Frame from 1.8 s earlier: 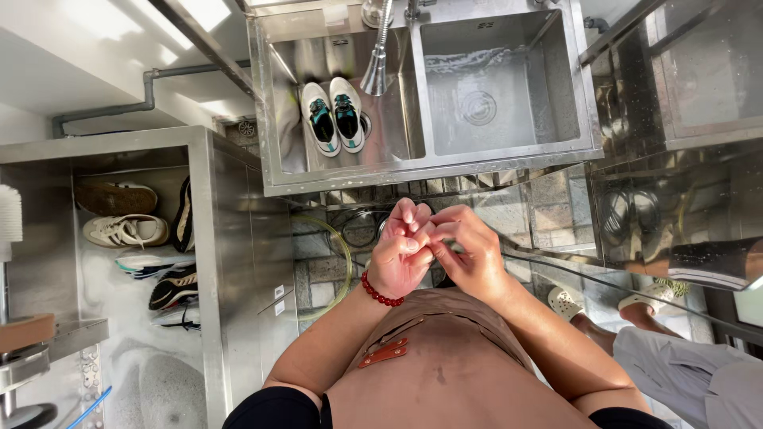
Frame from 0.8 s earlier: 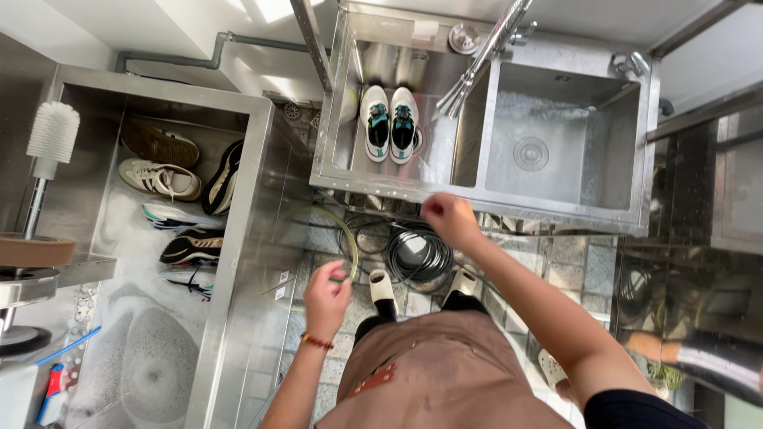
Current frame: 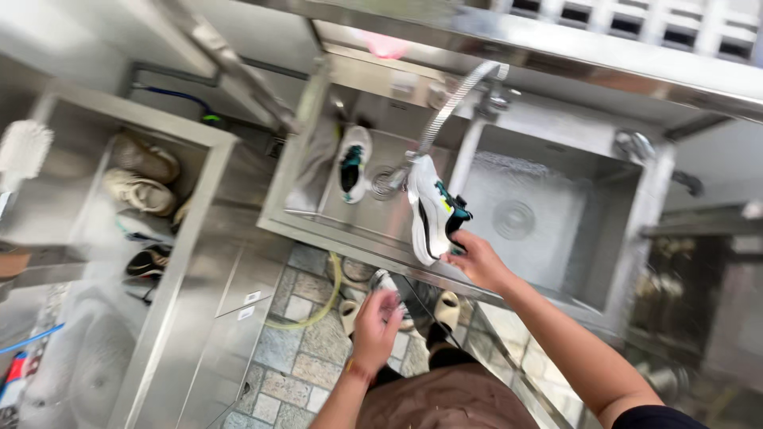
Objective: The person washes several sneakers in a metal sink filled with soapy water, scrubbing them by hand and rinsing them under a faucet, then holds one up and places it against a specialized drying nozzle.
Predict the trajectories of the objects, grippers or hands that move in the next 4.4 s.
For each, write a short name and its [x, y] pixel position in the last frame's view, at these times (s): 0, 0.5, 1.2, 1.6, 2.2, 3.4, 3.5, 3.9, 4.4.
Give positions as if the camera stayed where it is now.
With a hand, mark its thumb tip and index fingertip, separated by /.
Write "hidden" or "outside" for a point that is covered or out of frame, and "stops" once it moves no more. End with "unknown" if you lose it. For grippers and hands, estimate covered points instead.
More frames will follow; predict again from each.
white sneaker with teal and black dial lacing: [432, 210] [489, 201] [482, 209] [485, 210] [518, 198] [477, 220] [469, 233] [478, 226] [491, 217]
left hand: [397, 311]/[393, 293] [493, 205]/[475, 189] [474, 197]/[466, 189] [484, 201]/[466, 187] [510, 194]/[510, 176] [473, 194]/[469, 194] [475, 194]/[471, 193] [473, 197]/[469, 192] [486, 198]/[484, 195]
right hand: [442, 256]/[449, 243] [540, 262]/[550, 241] [542, 260]/[548, 260] stops

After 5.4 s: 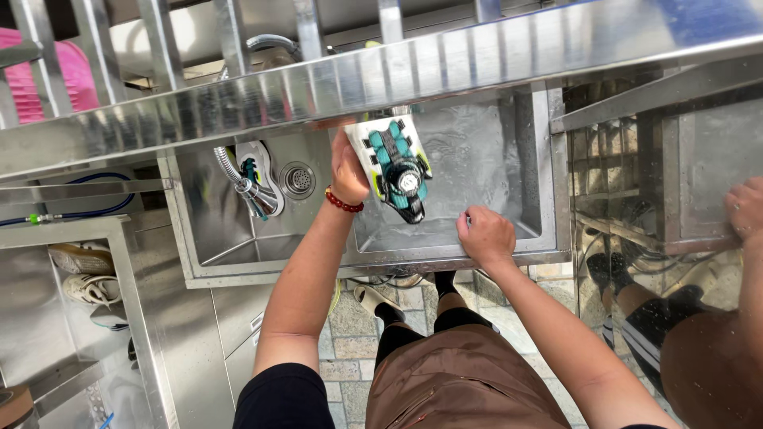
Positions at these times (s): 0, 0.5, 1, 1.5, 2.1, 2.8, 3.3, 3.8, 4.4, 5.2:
white sneaker with teal and black dial lacing: [390, 164] [387, 179] [377, 183] [390, 191] [412, 190] [409, 220] [404, 203] [391, 205] [406, 189] [440, 152]
left hand: [354, 145]/[370, 124] [353, 146]/[412, 134] [378, 144]/[415, 134] [393, 158]/[432, 159] [395, 173]/[436, 161] [385, 198]/[412, 190] [399, 196]/[431, 191] [400, 175]/[429, 169] [407, 181]/[427, 171] [388, 215]/[386, 207]
right hand: [462, 216]/[468, 220] [462, 215]/[468, 221] [459, 216]/[467, 221] [467, 189]/[476, 170] [448, 182]/[456, 172] [456, 212]/[468, 203] [443, 205]/[460, 187] [423, 216]/[437, 189] [438, 194]/[441, 166] [443, 126]/[457, 138]

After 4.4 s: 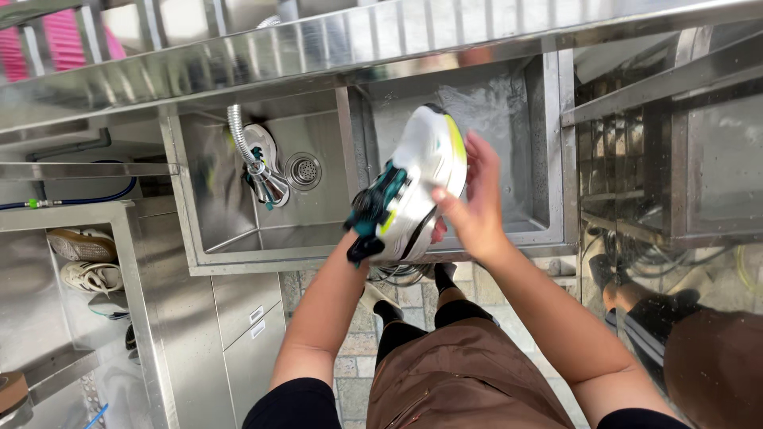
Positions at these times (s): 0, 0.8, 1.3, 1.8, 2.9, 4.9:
white sneaker with teal and black dial lacing: [411, 185] [441, 145] [433, 142] [446, 98] [447, 147] [458, 117]
left hand: [412, 176]/[432, 166] [388, 208]/[386, 200] [389, 204]/[387, 199] [398, 207]/[396, 198] [402, 214]/[399, 201] [314, 250]/[278, 211]
right hand: [446, 192]/[449, 163] [445, 119]/[458, 131] [434, 125]/[455, 122] [440, 107]/[460, 57] [455, 125]/[459, 135] [451, 140]/[477, 75]

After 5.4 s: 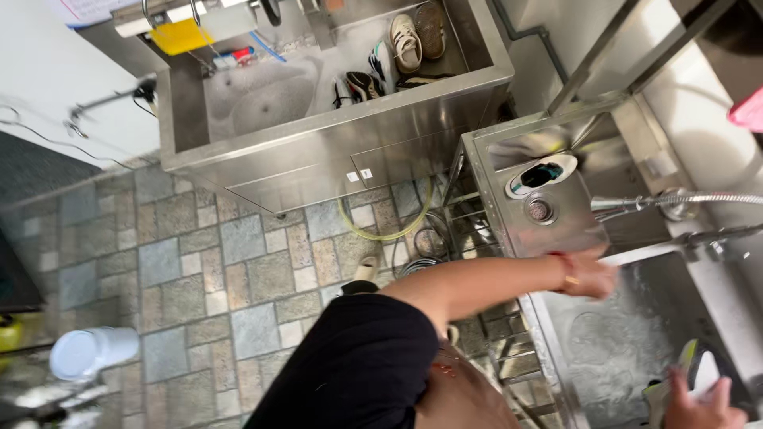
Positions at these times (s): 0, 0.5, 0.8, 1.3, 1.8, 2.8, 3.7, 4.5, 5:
white sneaker with teal and black dial lacing: [717, 344] [648, 302] [387, 186] [254, 168] [289, 170] [307, 139] [319, 138] [305, 138] [306, 135]
left hand: [600, 301]/[603, 303] [366, 215]/[359, 225] [306, 183]/[304, 176] [248, 151]/[253, 136] [284, 150]/[285, 149] [303, 126]/[297, 121] [318, 134]/[308, 118] [302, 122]/[298, 120] [297, 118]/[296, 118]

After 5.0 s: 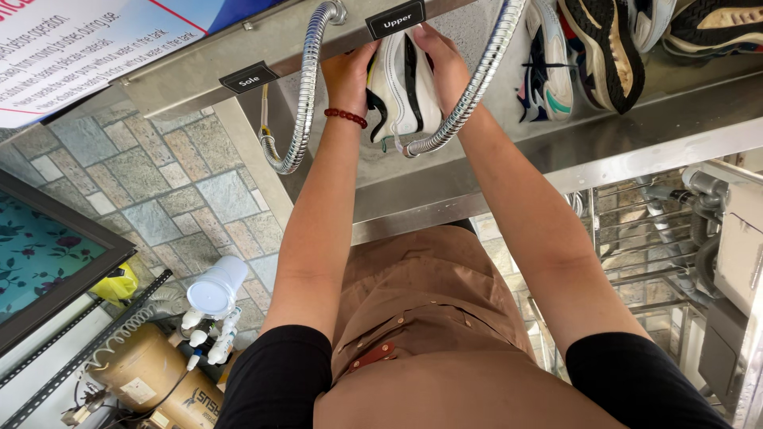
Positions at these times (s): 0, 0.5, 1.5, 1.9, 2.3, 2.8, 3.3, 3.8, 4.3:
white sneaker with teal and black dial lacing: [399, 89] [405, 87] [471, 32] [464, 37] [457, 81] [436, 130] [386, 173] [366, 155] [362, 141]
left hand: [373, 37]/[368, 27] [386, 51]/[382, 40] [447, 32]/[450, 26] [449, 37]/[447, 30] [447, 120]/[428, 77] [422, 208]/[412, 185] [334, 158]/[329, 133] [303, 118]/[323, 108] [300, 93]/[344, 66]
right hand: [420, 32]/[397, 20] [430, 47]/[412, 38] unknown

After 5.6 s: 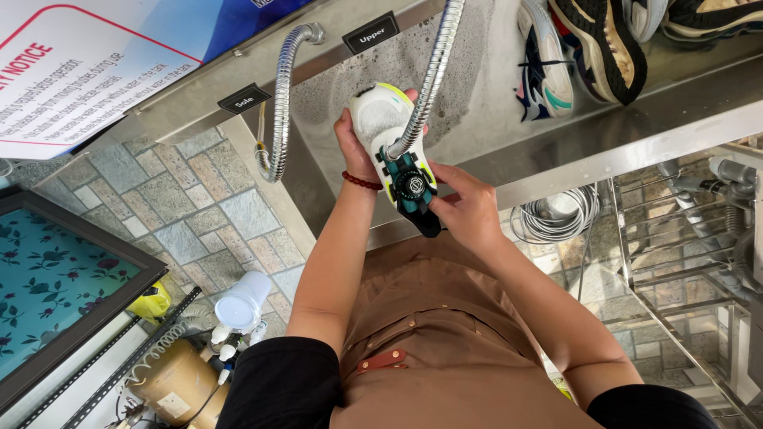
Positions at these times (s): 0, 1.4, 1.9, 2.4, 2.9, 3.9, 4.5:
white sneaker with teal and black dial lacing: [396, 153] [457, 162] [452, 151] [427, 111] [422, 103] [442, 131] [437, 134]
left hand: [342, 108]/[396, 88] [430, 141]/[429, 76] [431, 128]/[420, 79] [386, 60]/[414, 49] [380, 53]/[410, 39] [405, 81]/[435, 67] [392, 88]/[420, 66]
right hand: [428, 195]/[430, 159] [488, 187]/[475, 172] [502, 176]/[500, 149] [443, 140]/[445, 133] [438, 119]/[455, 108] [460, 175]/[474, 153] [461, 197]/[474, 191]

